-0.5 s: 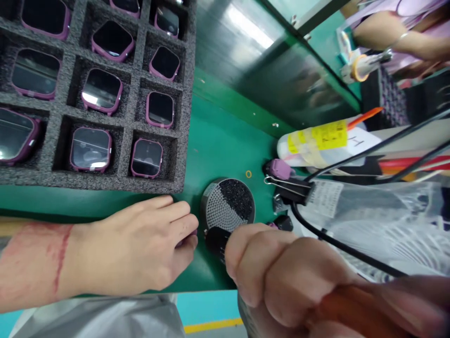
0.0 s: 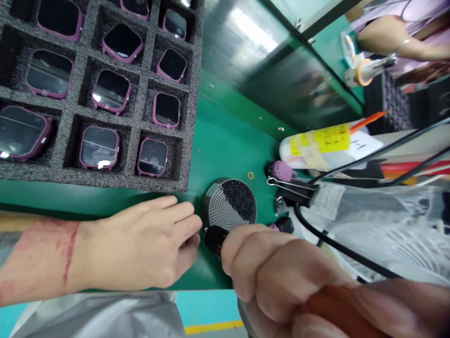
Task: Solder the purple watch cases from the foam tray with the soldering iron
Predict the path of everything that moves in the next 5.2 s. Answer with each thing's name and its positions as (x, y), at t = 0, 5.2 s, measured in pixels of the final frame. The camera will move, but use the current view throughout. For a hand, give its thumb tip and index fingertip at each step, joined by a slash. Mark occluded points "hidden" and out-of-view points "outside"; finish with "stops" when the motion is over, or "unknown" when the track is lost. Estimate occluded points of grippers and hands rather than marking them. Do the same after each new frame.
left hand: (189, 246)/(181, 246) (188, 245)/(194, 243)

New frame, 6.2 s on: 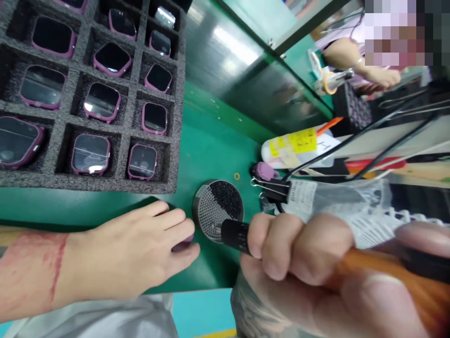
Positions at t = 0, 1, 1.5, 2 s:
orange electric screwdriver: (317, 289) (346, 285) (321, 282) (295, 278)
left hand: (174, 250)/(182, 247) (175, 246)/(185, 236) (180, 246)/(185, 237) (181, 245)/(180, 239)

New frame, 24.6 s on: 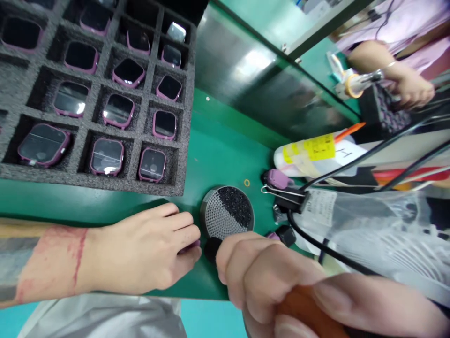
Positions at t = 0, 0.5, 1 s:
purple watch case: (190, 247) (188, 245) (190, 232)
left hand: (193, 256)/(183, 256) (195, 270)/(203, 241) (210, 269)/(207, 215)

